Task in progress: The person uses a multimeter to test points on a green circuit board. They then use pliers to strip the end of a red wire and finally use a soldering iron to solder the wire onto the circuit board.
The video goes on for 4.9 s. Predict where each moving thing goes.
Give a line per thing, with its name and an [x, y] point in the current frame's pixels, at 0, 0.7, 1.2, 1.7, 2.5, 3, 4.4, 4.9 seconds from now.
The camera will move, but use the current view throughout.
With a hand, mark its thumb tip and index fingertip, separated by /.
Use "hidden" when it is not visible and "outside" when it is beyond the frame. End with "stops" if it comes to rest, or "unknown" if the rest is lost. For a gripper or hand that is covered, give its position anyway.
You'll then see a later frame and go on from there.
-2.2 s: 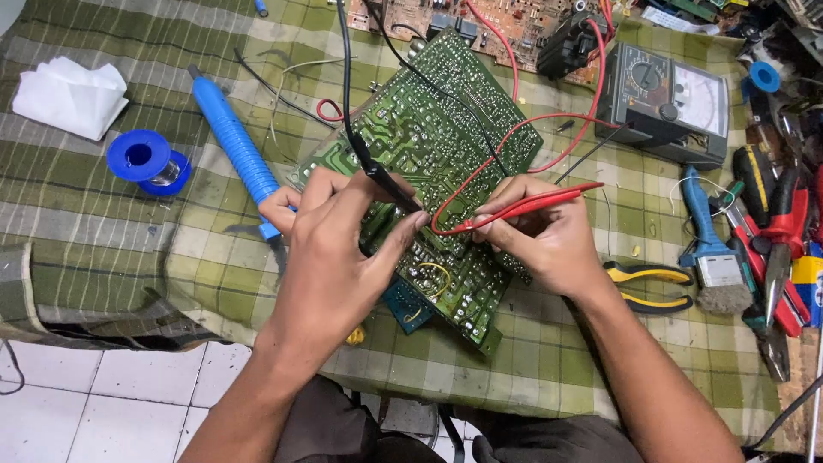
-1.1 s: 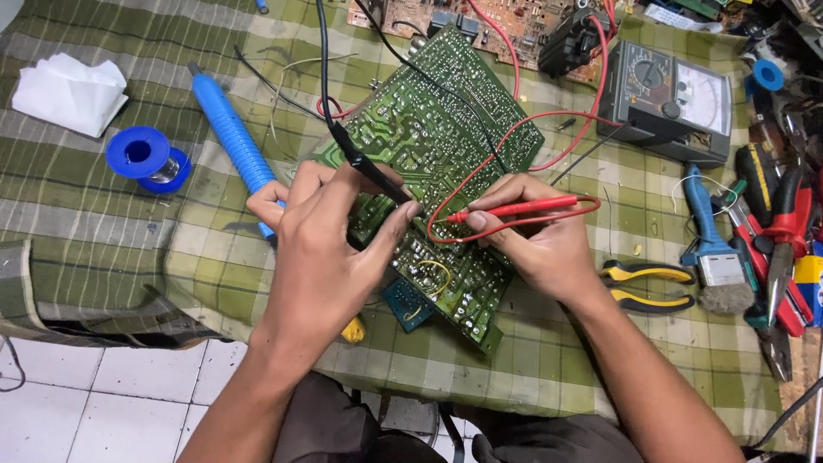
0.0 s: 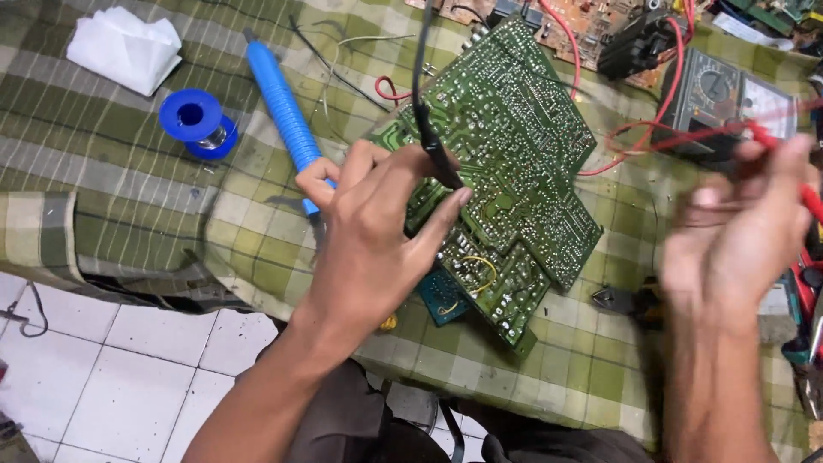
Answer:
red test probe: [787, 167] [722, 188] [670, 204] [568, 215] [560, 221] [563, 222] [576, 224] [572, 224]
left hand: [471, 198]/[443, 166] [476, 202]/[440, 174] [470, 208]/[448, 187] [469, 197]/[449, 177] [466, 195]/[447, 181] [469, 198]/[457, 180] [478, 211]/[471, 189] [477, 208]/[469, 188]
right hand: [798, 140]/[765, 155] outside [684, 212]/[621, 191] [541, 212]/[539, 207] [533, 221]/[528, 212] [538, 219]/[532, 216] [549, 222]/[546, 220] [544, 220]/[539, 221]

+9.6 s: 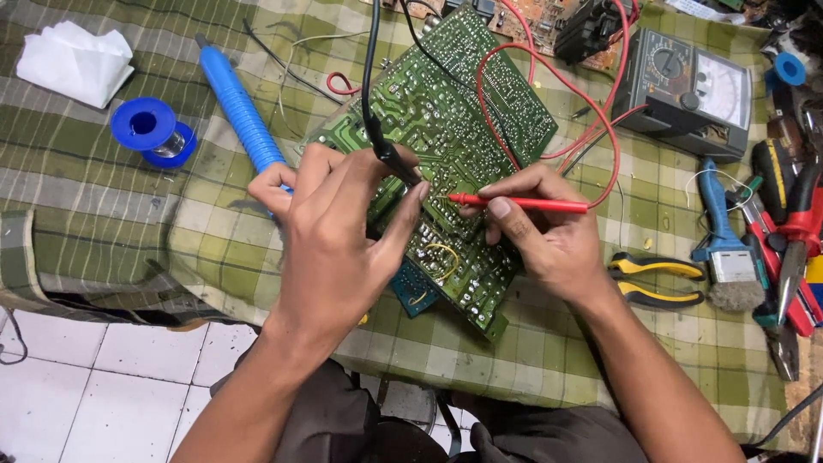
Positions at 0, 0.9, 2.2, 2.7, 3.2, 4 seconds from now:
red test probe: [519, 203] [528, 204] [532, 203] [530, 204] [535, 202] [557, 210]
black test probe: [391, 154] [401, 161] [410, 165] [414, 169] [423, 172] [584, 197]
left hand: [428, 182]/[406, 169] [435, 194]/[398, 179] [444, 201]/[422, 186] [446, 206]/[417, 186] [454, 210]/[435, 190] [572, 264]/[590, 164]
right hand: [491, 202]/[486, 195] [501, 201]/[493, 200] [505, 200]/[504, 208] [506, 203]/[502, 208] [508, 200]/[507, 207] [678, 271]/[551, 154]

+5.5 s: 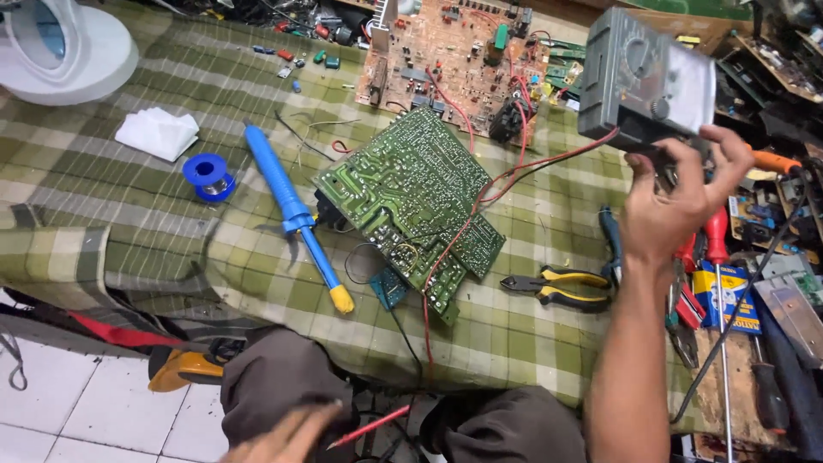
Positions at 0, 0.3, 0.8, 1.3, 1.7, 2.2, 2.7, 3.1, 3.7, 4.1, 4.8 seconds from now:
gray analog multimeter: [649, 84] [594, 115] [481, 193] [540, 216] [669, 178] [744, 271] [728, 392] outside outside outside outside
red test probe: [373, 426] hidden hidden hidden hidden hidden outside outside outside hidden hidden
left hand: outside/[345, 400] [457, 405]/[425, 255] [436, 256]/[414, 184] [436, 350]/[446, 311] [504, 444]/[522, 403] outside [438, 441]/[438, 457] [428, 429]/[409, 434] outside outside outside/[412, 444]
right hand: [643, 143]/[657, 142] [600, 181]/[625, 180] [519, 307]/[550, 250] [615, 244]/[581, 237] [761, 261]/[675, 231] outside/[798, 330] outside/[749, 395] outside/[513, 420] outside outside outside/[554, 426]

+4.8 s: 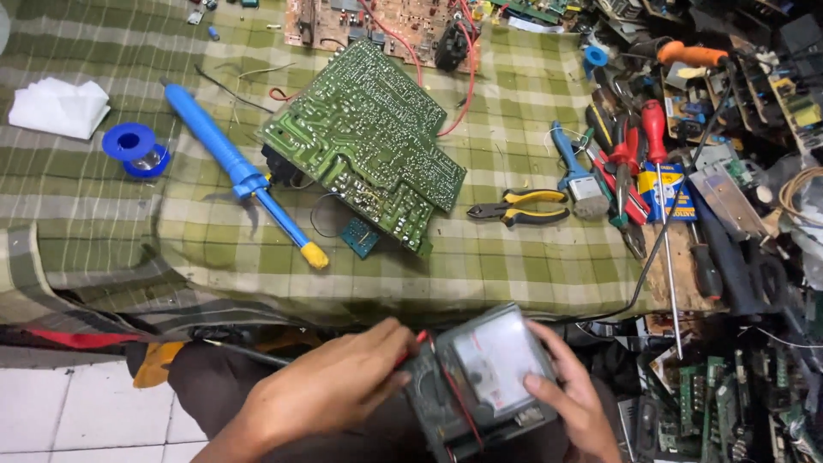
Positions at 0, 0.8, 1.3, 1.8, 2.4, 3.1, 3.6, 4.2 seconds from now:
gray analog multimeter: [482, 379] [576, 97] [559, 76] [532, 74] stops
yellow and black cutting pliers: [517, 208] [517, 208] [517, 208] [517, 208] [517, 208] [514, 209] [549, 70] [526, 124]
short thin wire: hidden hidden hidden [519, 155] [496, 216] hidden hidden [491, 56]
left hand: [409, 381]/[403, 364] [539, 74]/[522, 60] [550, 68]/[544, 40] [459, 275]/[456, 240] [434, 358]/[431, 312] [438, 224]/[454, 214] [511, 55]/[527, 36] [473, 78]/[491, 51]
right hand: [531, 380]/[527, 326] [619, 94]/[623, 79] [563, 76]/[590, 70] [520, 152]/[522, 155] [511, 212]/[514, 217] [512, 231]/[517, 189] [558, 75]/[578, 52] [510, 107]/[538, 106]

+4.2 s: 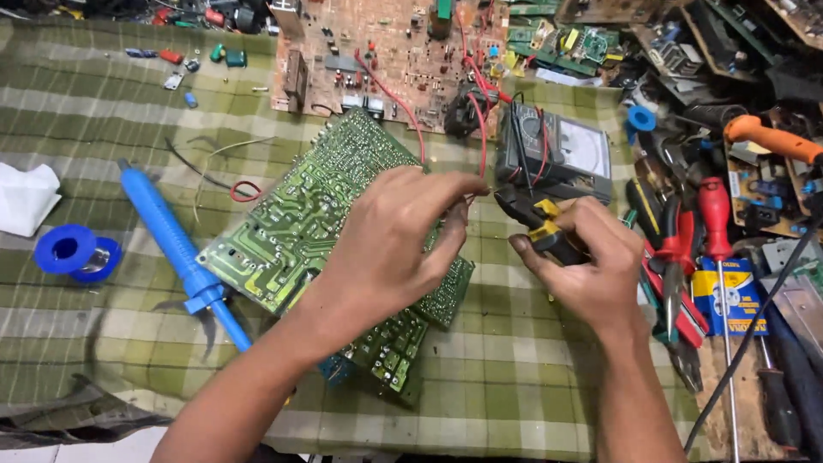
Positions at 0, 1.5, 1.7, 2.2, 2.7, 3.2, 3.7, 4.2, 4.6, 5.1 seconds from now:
yellow and black cutting pliers: [543, 225] [544, 233] [543, 233] [541, 234] [540, 235] [539, 239] [547, 242] [553, 229] [544, 231] [537, 236]
short thin wire: [486, 193] [491, 208] [491, 208] [491, 208] [490, 210] [492, 210] [496, 219] [491, 206] stops
left hand: [461, 217]/[486, 187] [484, 220]/[484, 211] [484, 219]/[483, 213] [484, 213]/[482, 210] [487, 216]/[481, 212] [486, 215]/[482, 211] [489, 222]/[485, 216] [488, 211]/[483, 208] [493, 218]/[487, 208] [490, 212]/[485, 204]
right hand: [515, 237]/[554, 237] [512, 246]/[559, 247] [515, 246]/[556, 248] [514, 246]/[556, 248] [513, 247]/[558, 252] [531, 252]/[546, 216] [521, 244]/[568, 211] [523, 238]/[562, 250] [514, 246]/[552, 249] [510, 248]/[554, 259]

